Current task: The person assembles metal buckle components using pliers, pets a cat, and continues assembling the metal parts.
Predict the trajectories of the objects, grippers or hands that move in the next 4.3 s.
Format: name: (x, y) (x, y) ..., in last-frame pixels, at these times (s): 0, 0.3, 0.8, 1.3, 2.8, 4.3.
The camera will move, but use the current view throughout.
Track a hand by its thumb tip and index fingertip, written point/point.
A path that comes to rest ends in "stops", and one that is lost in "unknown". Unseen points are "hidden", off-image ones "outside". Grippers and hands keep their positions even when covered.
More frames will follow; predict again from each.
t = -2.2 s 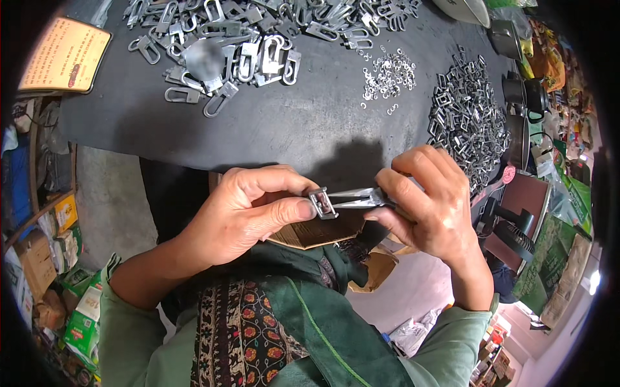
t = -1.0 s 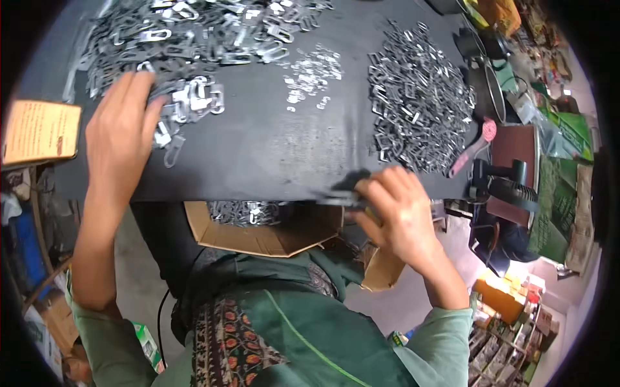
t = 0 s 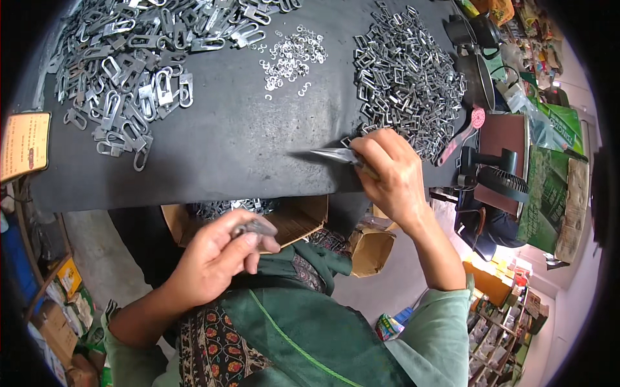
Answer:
yellow-handled needle-nose pliers: (351, 157) (353, 152) (332, 197) (319, 214) (288, 134) (349, 182)
metal snap hook: (254, 230) (271, 225) (293, 209) (285, 228) (246, 231) hidden
rectangular metal buckle ring: hidden hidden (313, 200) (301, 225) (261, 227) hidden
left hand: (254, 234)/(270, 228) (268, 225)/(280, 225) (289, 213)/(299, 206) (289, 242)/(291, 238) (252, 240)/(257, 226) (213, 235)/(221, 210)
right hand: (363, 166)/(359, 150) (361, 162)/(365, 147) (313, 209)/(320, 205) (306, 229)/(312, 224) (298, 152)/(306, 127) (369, 190)/(375, 182)

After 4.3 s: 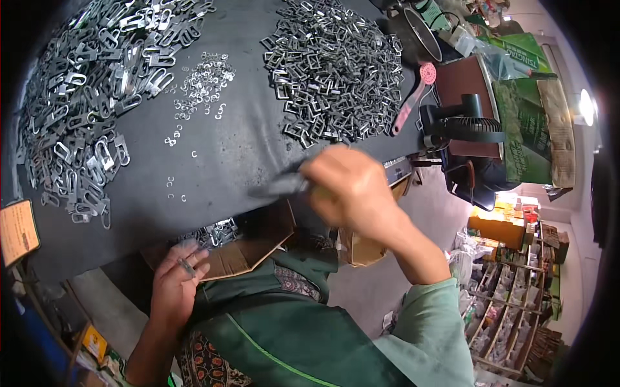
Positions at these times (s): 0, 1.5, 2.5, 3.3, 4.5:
yellow-handled needle-nose pliers: (293, 184) (315, 75) (268, 219) (261, 245) (200, 166)
metal snap hook: (187, 266) (223, 272) (233, 246) (231, 265) (201, 278)
rectangular metal buckle ring: hidden hidden (251, 230) hidden (213, 275)
left hand: (192, 268)/(195, 244) (223, 275)/(244, 263) (229, 249)/(242, 246) (234, 266)/(253, 273) (205, 280)/(213, 270)
right hand: (317, 185)/(317, 176) (320, 77)/(324, 74) (252, 244)/(259, 237) (262, 261)/(261, 246) (219, 166)/(199, 147)

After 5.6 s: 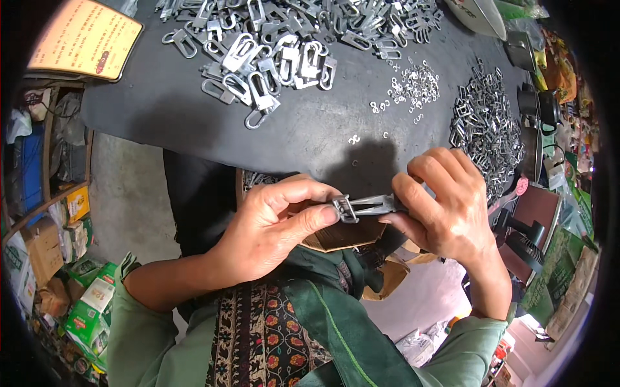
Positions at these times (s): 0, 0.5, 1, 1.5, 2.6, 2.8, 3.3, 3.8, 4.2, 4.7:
yellow-handled needle-nose pliers: (387, 203) (388, 243) (388, 232) (479, 120) (409, 227) (400, 239) (380, 228) (388, 137) (387, 136) (395, 189)
metal snap hook: (325, 207) (335, 238) hidden hidden hidden hidden hidden hidden hidden hidden
metal snap hook: hidden hidden hidden (172, 41) (369, 226) (366, 234) (338, 245) (315, 237) (318, 234) (312, 213)
rectangular metal buckle ring: (345, 209) (355, 238) hidden hidden hidden hidden hidden hidden hidden hidden
rectangular metal buckle ring: hidden hidden hidden hidden (392, 224) (378, 237) (362, 245) (333, 238) (337, 235) (337, 213)
small silver C-clip: (352, 141) (352, 141) (352, 141) (352, 141) (352, 141) (352, 141) (352, 141) (351, 140) (349, 138) (341, 196)
left hand: (333, 209)/(343, 203) (291, 129)/(279, 97) (286, 75)/(289, 58) (159, 54)/(197, 35) (370, 230)/(374, 231) (367, 239)/(369, 245) (335, 248)/(346, 249) (318, 241)/(327, 233) (322, 241)/(329, 230) (321, 220)/(333, 215)
right hand: (388, 217)/(403, 187) (379, 254)/(396, 236) (386, 242)/(404, 232) (479, 129)/(485, 124) (388, 237)/(393, 229) (383, 244)/(391, 236) (372, 254)/(394, 218) (398, 150)/(406, 127) (398, 149)/(403, 123) (398, 209)/(414, 165)

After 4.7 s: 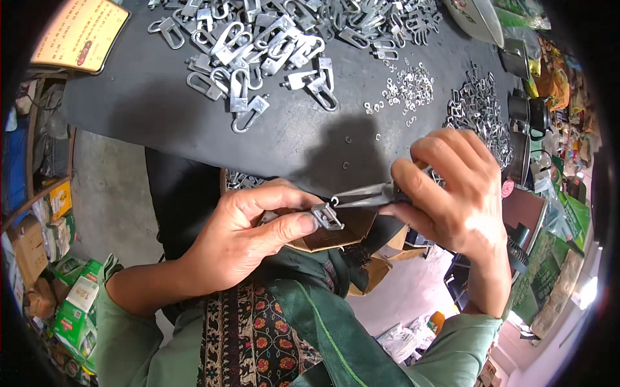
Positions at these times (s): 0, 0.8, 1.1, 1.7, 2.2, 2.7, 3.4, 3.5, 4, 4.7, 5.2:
yellow-handled needle-nose pliers: (387, 193) (385, 223) (366, 250) (454, 133) (448, 144) (388, 225) (376, 225) (370, 228) (382, 181) (377, 219) (372, 223)
metal snap hook: (302, 217) (325, 214) (309, 238) hidden hidden hidden hidden hidden hidden hidden hidden
metal snap hook: hidden hidden hidden (277, 214) (324, 236) (350, 227) (350, 235) (340, 232) (308, 245) (304, 218) (310, 224)
rectangular metal buckle ring: (327, 217) (340, 217) (322, 243) hidden hidden hidden hidden hidden hidden hidden hidden
rectangular metal buckle ring: hidden hidden hidden hidden hidden (370, 220) (361, 230) (353, 227) (323, 249) (325, 221) (328, 229)
small silver C-clip: (346, 165) (346, 165) (346, 165) (346, 165) (346, 165) (346, 165) (346, 165) (346, 165) (346, 165) (324, 220) hidden
left hand: (312, 224)/(324, 218) (329, 219)/(334, 211) (310, 243)/(316, 237) (282, 210)/(289, 188) (321, 236)/(337, 229) (347, 230)/(350, 228) (341, 244)/(345, 229) (333, 240)/(334, 231) (309, 247)/(325, 247) (311, 227)/(318, 222) (318, 231)/(330, 228)
right hand: (390, 214)/(409, 171) (383, 235)/(402, 210) (371, 264)/(394, 250) (453, 141)/(463, 145) (449, 156)/(458, 156) (371, 230)/(377, 231) (352, 248)/(356, 246) (350, 248)/(352, 242) (379, 199)/(399, 176) (372, 233)/(391, 202) (366, 231)/(385, 204)

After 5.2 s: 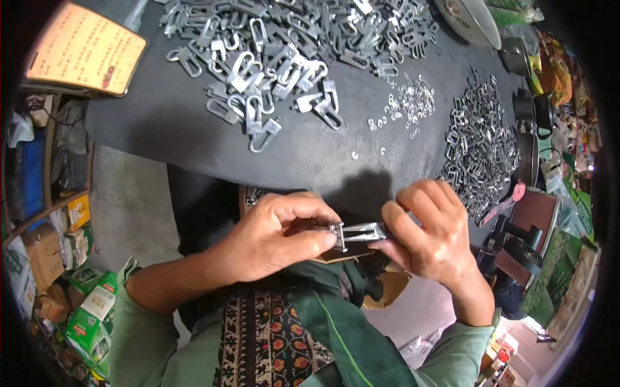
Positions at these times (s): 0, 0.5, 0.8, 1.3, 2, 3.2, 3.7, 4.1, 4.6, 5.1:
yellow-handled needle-nose pliers: (380, 231) (375, 246) (447, 192) (444, 136) (418, 209) (411, 234) (400, 237) (395, 185) (389, 148) (390, 150)
metal snap hook: hidden hidden hidden (221, 43) (365, 229) (373, 237) (365, 245) (321, 241) (311, 238) (309, 225)
rectangular metal buckle ring: hidden hidden hidden hidden (388, 217) (395, 233) (384, 244) (341, 235) (330, 238) (330, 225)
left hand: (329, 239)/(341, 236) (301, 63)/(284, 33) (274, 70)/(288, 43) (217, 24)/(243, 27) (366, 230)/(368, 228) (379, 241)/(377, 242) (357, 260)/(360, 253) (322, 247)/(337, 237) (315, 247)/(325, 235) (320, 235)/(325, 226)
right hand: (375, 239)/(391, 212) (374, 256)/(391, 244) (442, 193)/(454, 188) (456, 147)/(456, 143) (392, 218)/(397, 219) (386, 249)/(397, 239) (375, 256)/(378, 246) (386, 213)/(410, 188) (398, 160)/(403, 136) (400, 159)/(406, 136)

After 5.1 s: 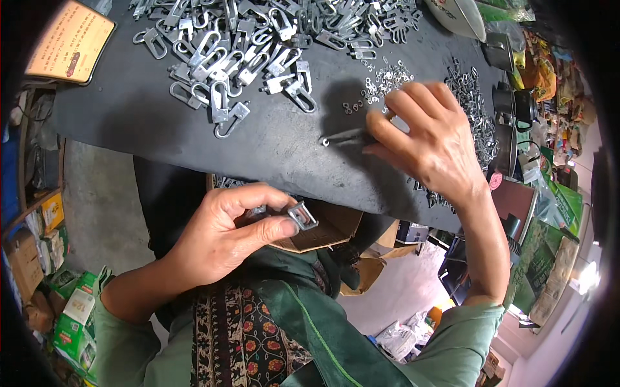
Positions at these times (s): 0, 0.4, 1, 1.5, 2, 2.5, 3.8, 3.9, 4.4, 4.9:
yellow-handled needle-nose pliers: (366, 136) (364, 202) (369, 224) (444, 191) (457, 149) (419, 213) (378, 202) (392, 159) (387, 152) (370, 205)
metal snap hook: (281, 216) (295, 208) (308, 223) hidden hidden hidden hidden hidden hidden hidden
metal snap hook: hidden hidden hidden (266, 215) (281, 214) (350, 221) (328, 231) (316, 228) (302, 215) (309, 206)
rectangular metal buckle ring: (303, 216) (318, 209) (325, 230) hidden hidden hidden hidden hidden hidden hidden
rectangular metal buckle ring: hidden hidden hidden hidden hidden (396, 213) (352, 228) (336, 225) (321, 216) (328, 208)
small silver C-clip: (325, 141) (317, 210) hidden hidden hidden hidden hidden hidden hidden hidden
small silver C-clip: (357, 135) (357, 135) (357, 135) (357, 135) (357, 135) (357, 135) (357, 135) (357, 135) (355, 139) (324, 209)
left hand: (293, 226)/(298, 216) (310, 218)/(314, 209) (309, 233)/(317, 221) (267, 208)/(280, 190) (280, 218)/(289, 214) (344, 225)/(353, 223) (323, 229)/(337, 226) (315, 228)/(331, 219) (305, 220)/(313, 208) (315, 212)/(321, 208)
right hand: (377, 147)/(384, 123) (359, 215)/(376, 184) (369, 232)/(391, 208) (436, 192)/(447, 186) (456, 158)/(462, 160) (402, 216)/(407, 216) (364, 224)/(380, 194) (384, 179)/(404, 162) (386, 169)/(405, 157) (362, 222)/(382, 194)

